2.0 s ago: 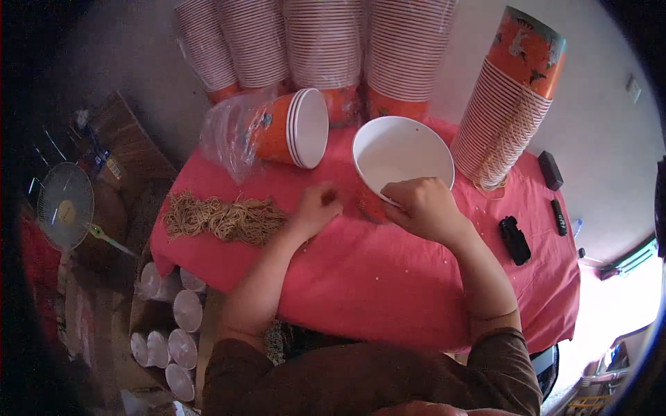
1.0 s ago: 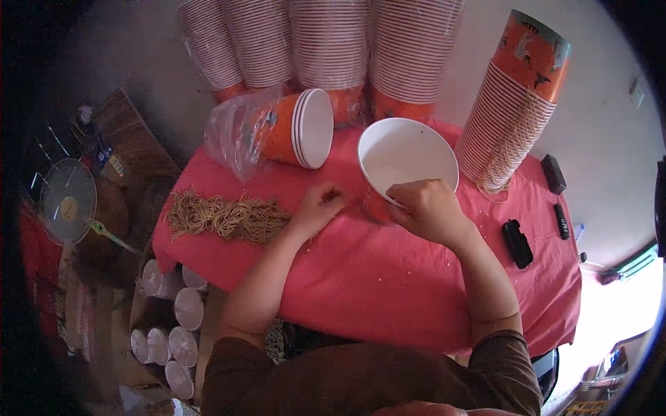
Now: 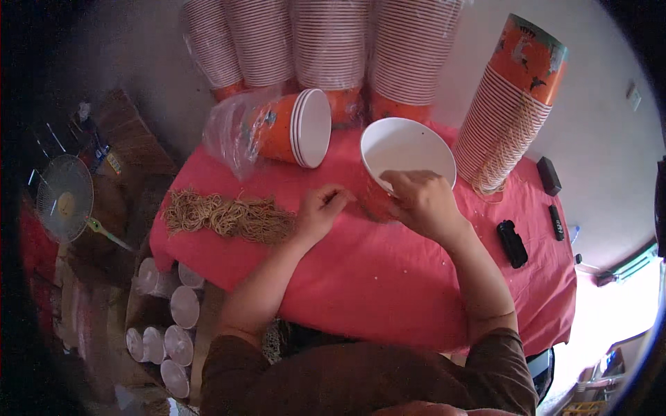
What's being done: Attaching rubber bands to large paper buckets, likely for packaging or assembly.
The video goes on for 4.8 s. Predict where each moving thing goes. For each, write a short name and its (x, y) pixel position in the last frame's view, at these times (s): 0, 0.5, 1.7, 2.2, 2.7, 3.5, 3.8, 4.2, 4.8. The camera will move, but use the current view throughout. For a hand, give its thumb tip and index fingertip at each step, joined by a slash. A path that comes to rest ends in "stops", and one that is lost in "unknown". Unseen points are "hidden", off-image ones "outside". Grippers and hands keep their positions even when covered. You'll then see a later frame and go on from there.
orange paper bucket: (405, 166) (397, 172) (395, 172) (394, 175) stops
piece of tan twine: (354, 200) (382, 202) (380, 200) (381, 202) (382, 198) (411, 194) (389, 197) (382, 190) (384, 186)
left hand: (347, 195)/(350, 197) (379, 206)/(382, 207) (374, 207)/(368, 203) (376, 207)/(371, 204) (378, 205)/(371, 200) (354, 200)/(364, 196) (349, 203)/(362, 195) (348, 186)/(350, 184) (363, 169)/(364, 166)
right hand: (393, 200)/(393, 185) (400, 207)/(396, 197) (404, 202)/(404, 194) (400, 205)/(400, 199) (388, 194)/(387, 193) (506, 168)/(506, 158) (419, 193)/(412, 183) (412, 177)/(411, 173) (405, 174)/(404, 172)

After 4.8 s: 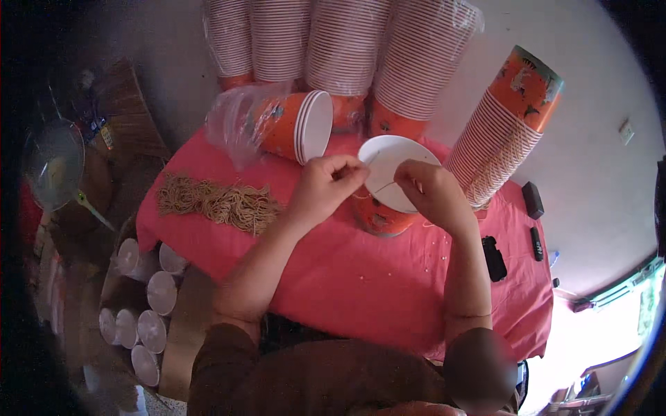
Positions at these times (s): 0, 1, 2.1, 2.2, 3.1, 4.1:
piece of tan twine: (381, 189) (370, 214) (370, 219) (367, 220) (368, 223) (375, 216)
left hand: (365, 171)/(365, 169) (368, 182)/(372, 187) (374, 195)/(377, 193) (373, 198)/(374, 194) (363, 189)/(364, 188) (365, 185)/(369, 185)
right hand: (402, 180)/(401, 178) (387, 190)/(387, 177) (386, 190)/(387, 186) (383, 192)/(386, 187) (373, 201)/(379, 186) (385, 189)/(385, 178)

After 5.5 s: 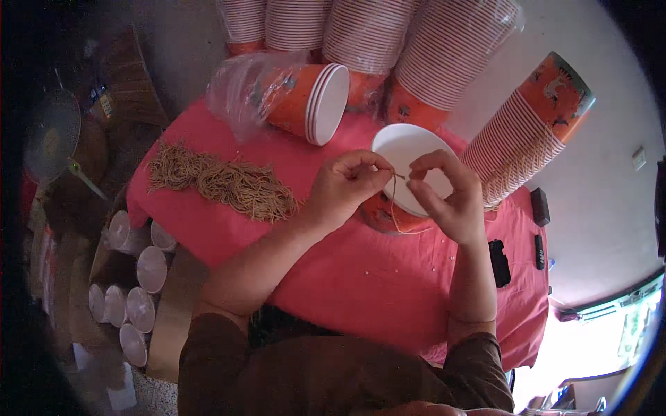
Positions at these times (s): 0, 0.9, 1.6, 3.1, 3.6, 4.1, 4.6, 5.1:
orange paper bucket: (411, 177) (411, 177) (411, 177) (411, 177) (411, 177) (411, 177) (420, 166) (423, 165)
piece of tan twine: (393, 207) (393, 210) (390, 211) (398, 215) (394, 226) (389, 237) (377, 220) (375, 213)
left hand: (386, 177)/(387, 172) (389, 184)/(388, 175) (388, 181)/(389, 179) (384, 180)/(388, 178) (379, 202)/(377, 202) (390, 204)/(391, 210) (391, 184)/(386, 196) (392, 180)/(390, 184)
right hand: (412, 180)/(418, 168) (408, 185)/(411, 178) (407, 186)/(406, 180) (410, 197)/(411, 195) (404, 206)/(408, 204) (398, 213)/(404, 210) (380, 262)/(386, 257) (374, 259)/(381, 257)

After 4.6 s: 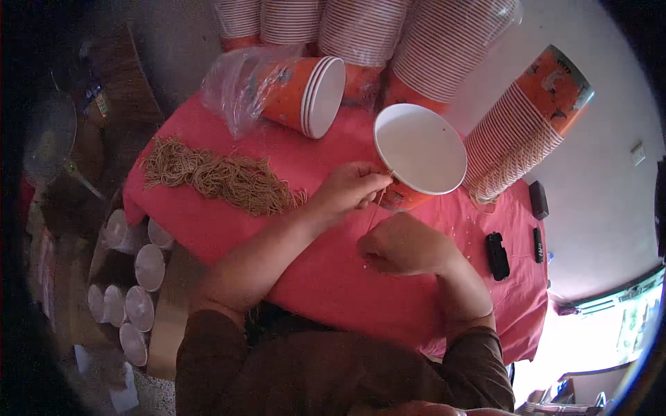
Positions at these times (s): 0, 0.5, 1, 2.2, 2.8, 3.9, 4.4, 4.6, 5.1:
orange paper bucket: (417, 157) (417, 156) (419, 156) (423, 163) (430, 188) (424, 165) stops
piece of tan twine: (375, 213) (372, 206) (364, 208) (449, 142) (481, 169) (435, 174) (442, 169) (408, 170) (403, 155)
left hand: (388, 177)/(383, 189) (389, 173)/(387, 177) (391, 171)/(387, 171) (389, 182)/(390, 159) (382, 192)/(390, 175) (397, 209)/(410, 214) (395, 207)/(397, 213) (397, 207)/(397, 213) (393, 195)/(397, 202)
right hand: (378, 256)/(384, 251) (372, 253)/(379, 251) (365, 251)/(364, 245) (474, 139)/(467, 136) (508, 154)/(500, 144) (455, 182)/(443, 172) (467, 152)/(460, 138) (456, 161)/(453, 144) (406, 206)/(399, 181)

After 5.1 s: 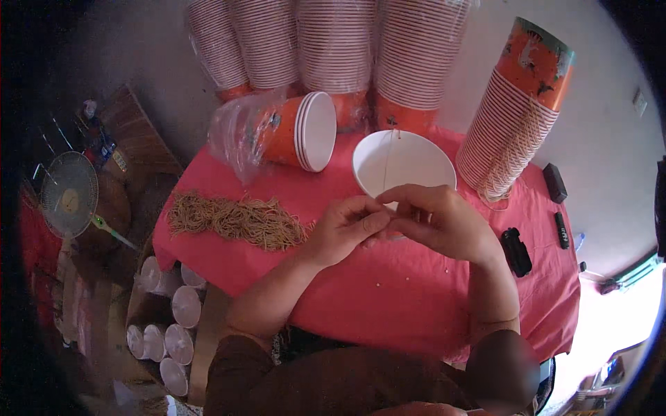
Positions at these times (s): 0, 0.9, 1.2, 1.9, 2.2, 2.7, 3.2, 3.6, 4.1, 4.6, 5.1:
orange paper bucket: (403, 179) (403, 179) (403, 179) (409, 169) (424, 167) (435, 174) (432, 176) (415, 184) (414, 183) (409, 187) (409, 187)
piece of tan twine: (386, 175) (389, 176) (388, 178) (395, 172) (415, 169) (429, 168) (429, 170) (406, 177) (409, 173) (408, 204) (386, 215)
left hand: (384, 214)/(391, 220) (385, 215)/(387, 218) (391, 224)/(387, 213) (384, 218)/(387, 206) (382, 225)/(393, 211) (382, 232)/(394, 217) (384, 232)/(391, 214) (384, 218)/(381, 205) (390, 221)/(385, 215) (353, 188)/(352, 186) (366, 192)/(369, 178)
right hand: (396, 223)/(385, 200) (407, 215)/(406, 210) (417, 209)/(416, 202) (420, 205)/(419, 200) (420, 213)/(419, 206) (412, 225)/(417, 218) (403, 224)/(409, 221) (407, 225)/(403, 217) (404, 220)/(403, 216) (413, 204)/(412, 198) (397, 210)/(390, 196)

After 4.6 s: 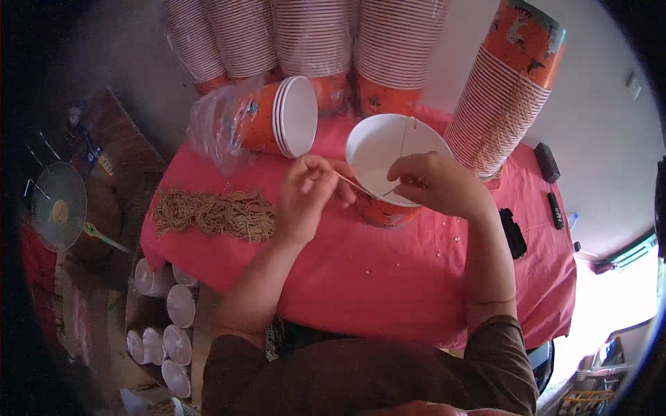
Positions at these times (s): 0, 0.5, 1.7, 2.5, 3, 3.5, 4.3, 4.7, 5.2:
piece of tan twine: (393, 187) (371, 200) (373, 184) (387, 172) (371, 192) (367, 191) (374, 198) (364, 195) (362, 184)
left hand: (334, 173)/(333, 171) (348, 177)/(352, 162) (366, 193)/(372, 193) (364, 193)/(367, 190) (361, 190)/(366, 188) (363, 195)/(366, 189) (359, 194)/(359, 188) (353, 186)/(354, 187) (344, 180)/(349, 184)
right hand: (399, 187)/(398, 181) (382, 194)/(374, 180) (389, 170)/(383, 159) (408, 164)/(409, 159) (385, 186)/(379, 180) (379, 186)/(377, 183) (377, 194)/(378, 192) (372, 187)/(374, 181) (372, 189)/(365, 180)

